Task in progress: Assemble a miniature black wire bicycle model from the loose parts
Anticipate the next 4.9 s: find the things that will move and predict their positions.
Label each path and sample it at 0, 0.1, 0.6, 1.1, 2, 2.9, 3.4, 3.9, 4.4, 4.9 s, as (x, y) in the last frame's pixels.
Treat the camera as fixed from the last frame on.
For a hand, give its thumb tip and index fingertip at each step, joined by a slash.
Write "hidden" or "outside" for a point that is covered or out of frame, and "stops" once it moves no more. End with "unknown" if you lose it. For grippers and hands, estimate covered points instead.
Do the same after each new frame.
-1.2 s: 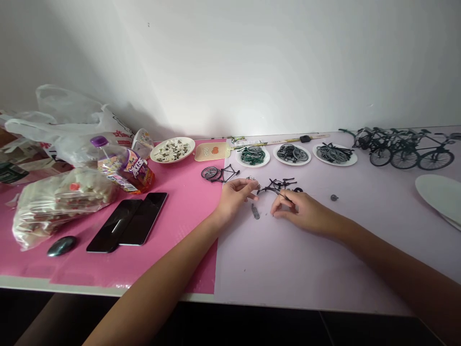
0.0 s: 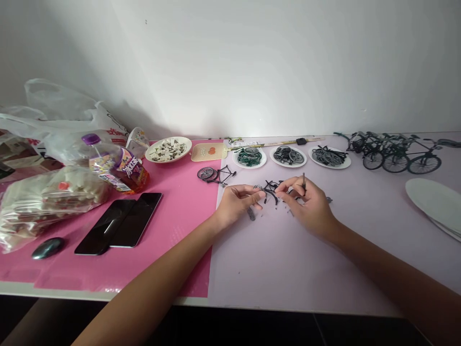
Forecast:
small precision screwdriver: (303, 184) (305, 184) (304, 186) (304, 183) (300, 182) (300, 185) (294, 183) (292, 184) (292, 185) (290, 189)
left hand: (269, 194)/(261, 195) (273, 197)/(265, 199) (278, 202)/(268, 202) (278, 204)/(269, 205) (278, 205)/(267, 204) (276, 203)/(267, 203) (276, 204)/(265, 204) (278, 206)/(267, 206) (277, 204)/(264, 203) (270, 195)/(259, 196)
right hand: (280, 190)/(301, 198) (278, 193)/(301, 200) (275, 197)/(298, 203) (274, 195)/(299, 199) (273, 197)/(298, 197) (274, 198)/(295, 201) (270, 197)/(293, 195) (271, 199)/(293, 198) (273, 197)/(295, 200) (277, 190)/(278, 194)

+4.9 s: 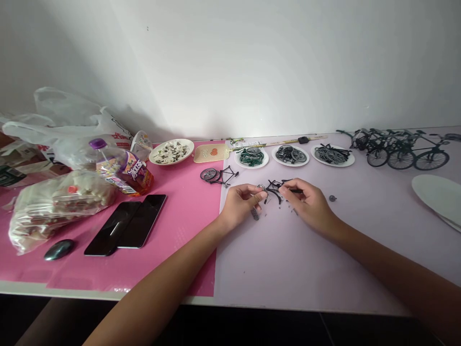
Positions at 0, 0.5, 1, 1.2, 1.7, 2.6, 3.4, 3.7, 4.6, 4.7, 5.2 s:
small precision screwdriver: (292, 188) (290, 191) (291, 190) (290, 191) (290, 190) (288, 192) (286, 194) stops
right hand: (280, 189)/(281, 193) (280, 192)/(280, 194) (281, 192)/(281, 195) (281, 191)/(281, 195) (281, 192)/(280, 194) (281, 193)/(279, 196) (278, 195)/(279, 197) (280, 192)/(291, 208) (280, 192)/(294, 208) (280, 191)/(293, 211) (278, 198)/(283, 201)

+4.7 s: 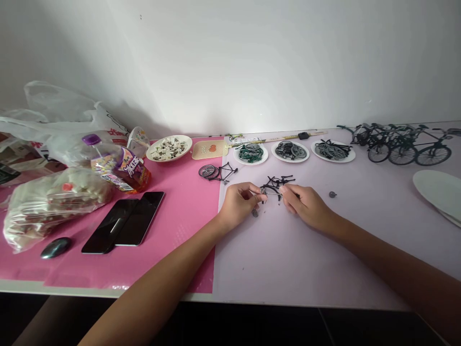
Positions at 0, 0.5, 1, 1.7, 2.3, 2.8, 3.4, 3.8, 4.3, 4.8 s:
right hand: (280, 187)/(292, 208) (277, 195)/(282, 198) (284, 186)/(297, 206) (280, 191)/(287, 200) (281, 189)/(285, 197) (280, 187)/(293, 206) (278, 192)/(284, 197) (280, 190)/(296, 203) (282, 187)/(288, 200) (279, 191)/(290, 202)

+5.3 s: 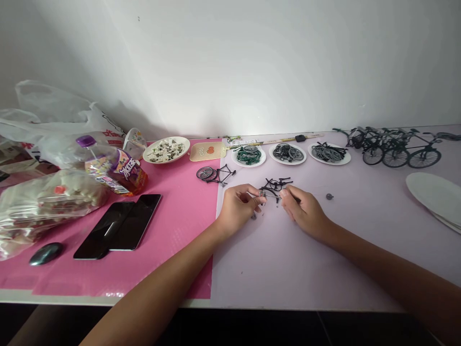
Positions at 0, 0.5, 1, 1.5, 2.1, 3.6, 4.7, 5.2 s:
miniature bicycle fork with curved fender: (260, 196) (259, 193) (258, 194) (258, 193) (257, 192) (263, 189) (273, 197) (273, 198)
left hand: (269, 198)/(260, 200) (267, 195)/(259, 197) (267, 196)/(258, 199) (267, 194)/(257, 197) (265, 194)/(256, 197) (267, 190)/(264, 192) (275, 204)/(273, 202) (276, 205)/(278, 202)
right hand: (281, 191)/(293, 210) (279, 192)/(284, 203) (277, 194)/(293, 206) (277, 193)/(281, 205) (276, 197)/(282, 204) (282, 188)/(277, 196) (267, 212)/(267, 190) (266, 211)/(266, 190)

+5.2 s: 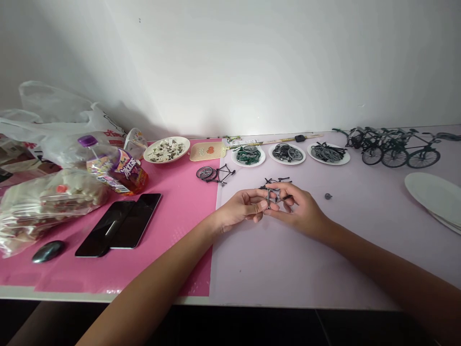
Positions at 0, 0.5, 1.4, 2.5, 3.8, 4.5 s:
small precision screwdriver: (290, 204) (285, 196) (285, 198) (273, 200) (280, 203) (284, 207)
miniature bicycle fork with curved fender: (272, 197) (266, 190) (263, 193) (259, 197) (267, 193) (270, 198)
left hand: (274, 205)/(277, 202) (272, 197)/(265, 193) (273, 201)/(262, 198) (266, 196)/(263, 199) (270, 203)/(268, 208) (272, 203)/(271, 219)
right hand: (265, 210)/(265, 189) (286, 187)/(270, 183) (274, 197)/(266, 193) (272, 200)/(279, 218) (260, 209)/(257, 188) (260, 212)/(262, 191)

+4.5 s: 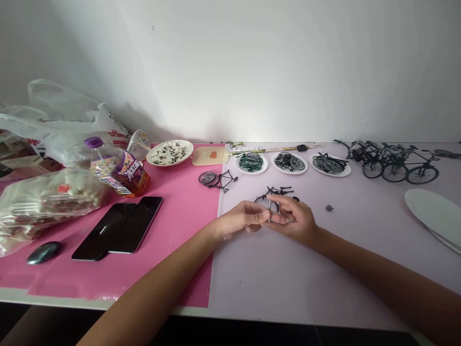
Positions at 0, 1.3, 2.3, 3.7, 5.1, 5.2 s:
small precision screwdriver: (286, 217) (320, 185) (297, 200) (285, 209) stops
miniature bicycle fork with curved fender: (273, 208) (304, 175) (283, 190) (270, 202) stops
black miniature bicycle frame: hidden (236, 179) (245, 184) (258, 187) stops
left hand: (275, 214)/(273, 229) (226, 186)/(231, 184) (237, 193)/(242, 189) (252, 204)/(258, 205) stops
right hand: (262, 221)/(265, 200) (293, 182)/(304, 164) (275, 198)/(278, 178) (267, 209)/(263, 193) stops

